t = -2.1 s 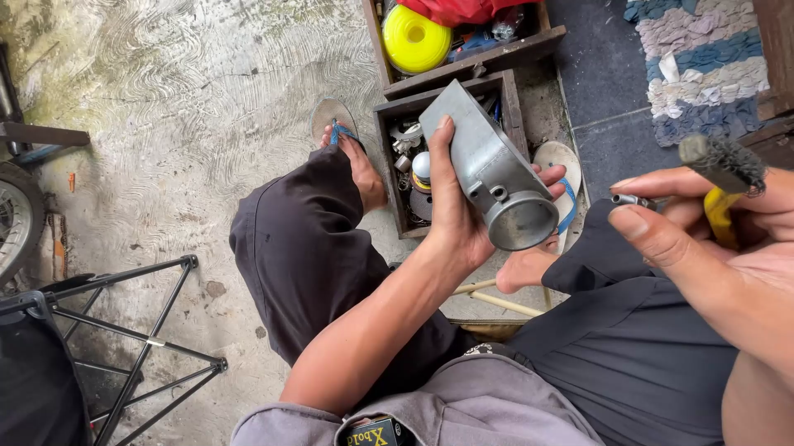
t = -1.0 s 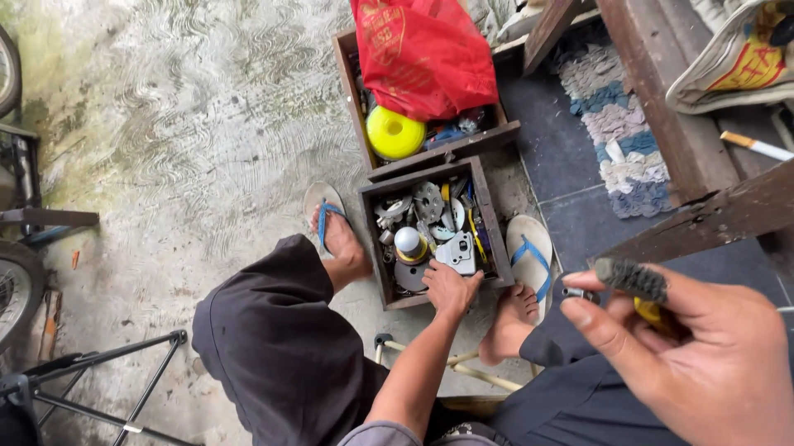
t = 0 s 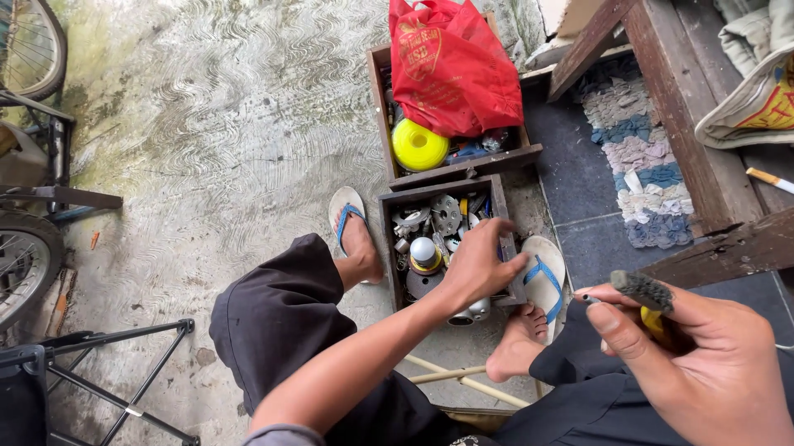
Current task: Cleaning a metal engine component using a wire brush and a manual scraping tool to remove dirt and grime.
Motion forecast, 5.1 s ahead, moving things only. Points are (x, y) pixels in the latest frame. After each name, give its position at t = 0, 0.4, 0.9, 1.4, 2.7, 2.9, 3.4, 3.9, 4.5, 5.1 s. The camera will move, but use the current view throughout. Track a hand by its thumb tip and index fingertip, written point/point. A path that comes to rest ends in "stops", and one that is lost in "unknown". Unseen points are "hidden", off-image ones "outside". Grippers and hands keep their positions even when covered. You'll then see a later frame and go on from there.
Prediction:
yellow-handled wire brush: (651, 312) (667, 308) (649, 337) (635, 330) (556, 289) (558, 289) (552, 283) (543, 281) (536, 280) (599, 285)
small metal threaded bolt: (589, 300) (610, 307) (578, 327) (544, 285) (500, 251) (503, 256) (505, 244) hidden hidden (534, 273)
left hand: (527, 255)/(515, 230) (561, 305)/(545, 285) (567, 343)/(553, 309) (538, 304)/(536, 286) (494, 264)/(500, 256) (501, 268)/(504, 259) (501, 257)/(504, 246) (502, 267)/(503, 256) (490, 257)/(494, 251) (516, 279)/(528, 273)
right hand: (600, 313)/(597, 298) (617, 312)/(592, 288) (598, 340)/(575, 306) (640, 321)/(585, 286) (549, 297)/(551, 272) (552, 297)/(554, 274) (552, 296)/(547, 272) (539, 296)/(542, 267) (534, 294)/(531, 280) (545, 291)/(558, 264)

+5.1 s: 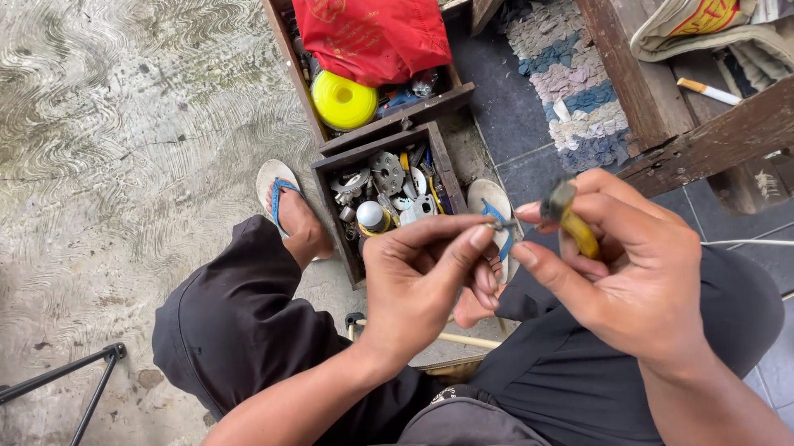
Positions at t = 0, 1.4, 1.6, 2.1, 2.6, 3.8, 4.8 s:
grey metal engine housing: (419, 211) (422, 243) (423, 230) (425, 228) (444, 164) (386, 186) (368, 168)
yellow-handled wire brush: (574, 225) (603, 214) (589, 227) (598, 237) (616, 207) (522, 257) (555, 254)
small metal threaded bolt: (504, 224) (559, 226) (548, 234) (553, 239) (567, 209) (465, 239) (476, 232)
left hand: (486, 235)/(496, 225) (433, 203)/(408, 211) (443, 236)/(395, 252) (449, 245)/(406, 250) (460, 150)/(473, 169) (385, 180)/(429, 190) (392, 187)/(390, 166)
right hand: (518, 242)/(527, 210) (542, 233)/(570, 214) (537, 247)/(564, 236) (552, 246)/(569, 234) (570, 216)/(582, 204) (465, 258)/(482, 243) (478, 256)/(496, 216)

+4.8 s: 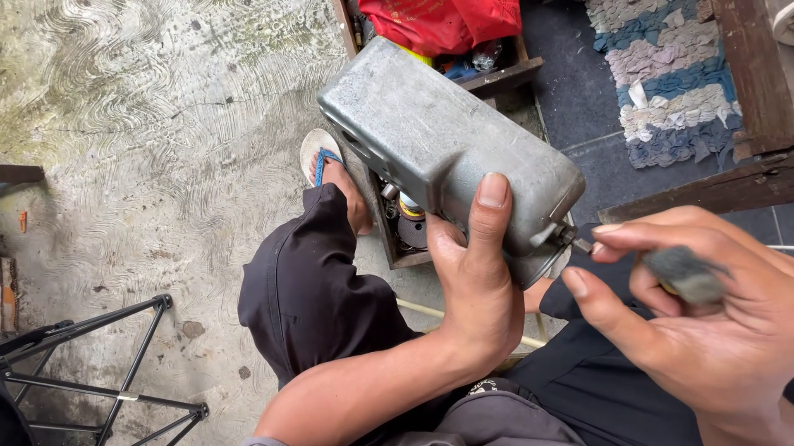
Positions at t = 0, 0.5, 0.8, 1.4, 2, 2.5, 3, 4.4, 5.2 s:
grey metal engine housing: (453, 155) (442, 143) (441, 145) (441, 145) (457, 146) (457, 150) (453, 147) (449, 140) (457, 145)
yellow-handled wire brush: (680, 279) (672, 241) (686, 269) (676, 277) (700, 307) (667, 283) (656, 297) (657, 281) (638, 254)
small metal threaded bolt: (576, 240) (583, 237) (586, 241) (586, 246) (584, 255) (575, 247) (578, 248) (588, 244) (575, 231)
left hand: (490, 183)/(474, 153) (498, 193)/(470, 157) (495, 194)/(468, 155) (502, 196)/(470, 156) (502, 187)/(469, 147) (497, 182)/(474, 150) (507, 186)/(470, 149) (520, 190)/(470, 152) (513, 179)/(470, 143)
right hand: (574, 267)/(605, 225) (626, 243)/(604, 225) (585, 241)/(603, 235) (574, 256)/(604, 237) (591, 260)/(605, 243) (576, 253)/(598, 240) (571, 249)/(602, 249) (582, 248)/(612, 238) (580, 241)/(600, 237)

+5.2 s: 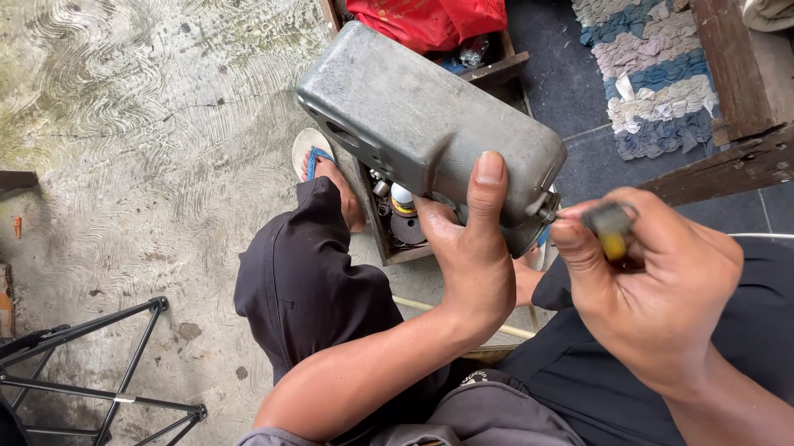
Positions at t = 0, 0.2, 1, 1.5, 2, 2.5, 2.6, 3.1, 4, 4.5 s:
grey metal engine housing: (433, 133) (434, 129) (442, 129) (442, 128) (441, 125) (439, 126) (440, 124) (442, 126) (450, 128) (451, 126)
yellow-handled wire brush: (612, 235) (621, 242) (608, 242) (609, 232) (610, 228) (600, 230) (598, 230) (597, 228) (606, 244) (604, 229)
small metal threaded bolt: (551, 216) (559, 216) (559, 218) (556, 211) (559, 212) (552, 198) (553, 196) (552, 203) stops
left hand: (485, 164)/(448, 132) (485, 160)/(445, 128) (492, 162)/(454, 132) (494, 158)/(456, 130) (495, 151)/(462, 128) (489, 151)/(454, 123) (489, 150)/(457, 123) (495, 154)/(461, 127) (496, 154)/(457, 128) (498, 153)/(469, 126)
right hand: (555, 224)/(576, 221) (533, 236)/(581, 204) (533, 239)/(580, 212) (568, 210)/(610, 250) (541, 228)/(597, 221) (559, 216)/(590, 200) (528, 231)/(586, 192) (547, 231)/(583, 210) (568, 221)/(577, 205) (531, 248)/(591, 206)

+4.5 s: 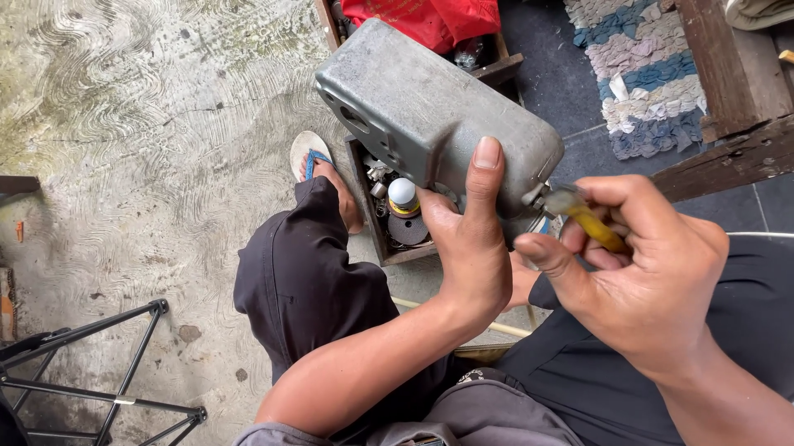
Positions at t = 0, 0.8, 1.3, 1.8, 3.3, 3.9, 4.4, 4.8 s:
grey metal engine housing: (439, 124) (444, 125) (442, 122) (445, 123) (488, 310) (486, 355) (482, 336) (473, 330)
yellow-handled wire brush: (589, 223) (588, 227) (607, 217) (573, 221) (581, 419) outside outside outside
small metal threaded bolt: (542, 201) (546, 205) (548, 201) hidden (493, 394) outside (457, 438) (439, 434)
left hand: (483, 149)/(458, 124) (489, 156)/(452, 127) (488, 148)/(456, 120) (490, 151)/(458, 123) (464, 323)/(552, 319) (467, 387)/(524, 396) (467, 382)/(522, 363) (444, 376)/(509, 341)
right hand: (519, 243)/(576, 202) (556, 207)/(566, 225) (550, 207)/(578, 204) (540, 214)/(552, 215) (554, 408)/(562, 414) outside outside outside

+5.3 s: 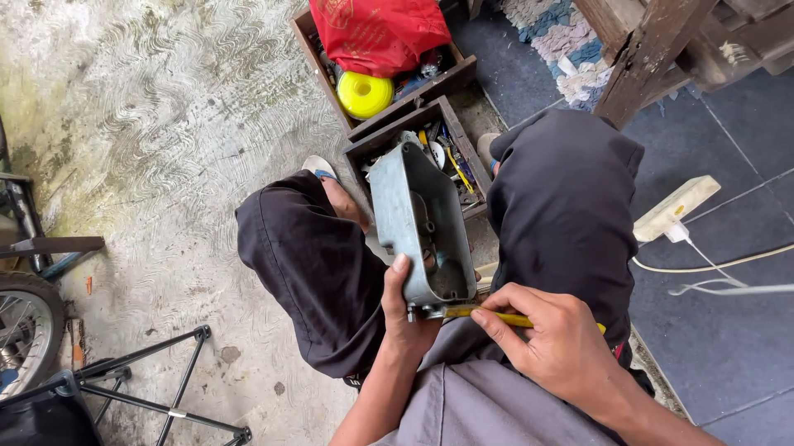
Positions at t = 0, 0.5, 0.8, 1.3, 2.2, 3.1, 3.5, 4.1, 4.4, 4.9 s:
grey metal engine housing: (421, 225) (438, 238) (438, 241) (437, 246) (422, 244) (439, 260) (472, 258) (480, 258) (482, 257) (475, 255)
yellow-handled wire brush: (515, 320) (514, 330) (517, 330) (521, 329) (525, 317) (559, 297) (566, 276) (571, 257) (579, 252) (591, 253)
small metal threaded bolt: (413, 315) (426, 323) (429, 325) hidden hidden hidden hidden hidden hidden hidden
left hand: (404, 255)/(446, 250) (424, 266)/(457, 260) (424, 269)/(456, 262) (438, 274)/(451, 252) (404, 267)/(441, 262) (437, 300)/(451, 270) (465, 304)/(474, 278) (467, 293)/(478, 277) (468, 292)/(475, 279) (452, 280)/(473, 271)
right hand: (479, 314)/(486, 317) (476, 327)/(486, 332) (480, 328)/(494, 334) (484, 330)/(511, 341) (494, 319)/(504, 323) (520, 291)/(535, 291) (517, 300)/(533, 306) (515, 285)/(534, 282) (521, 263)/(550, 261) (530, 254)/(561, 257)

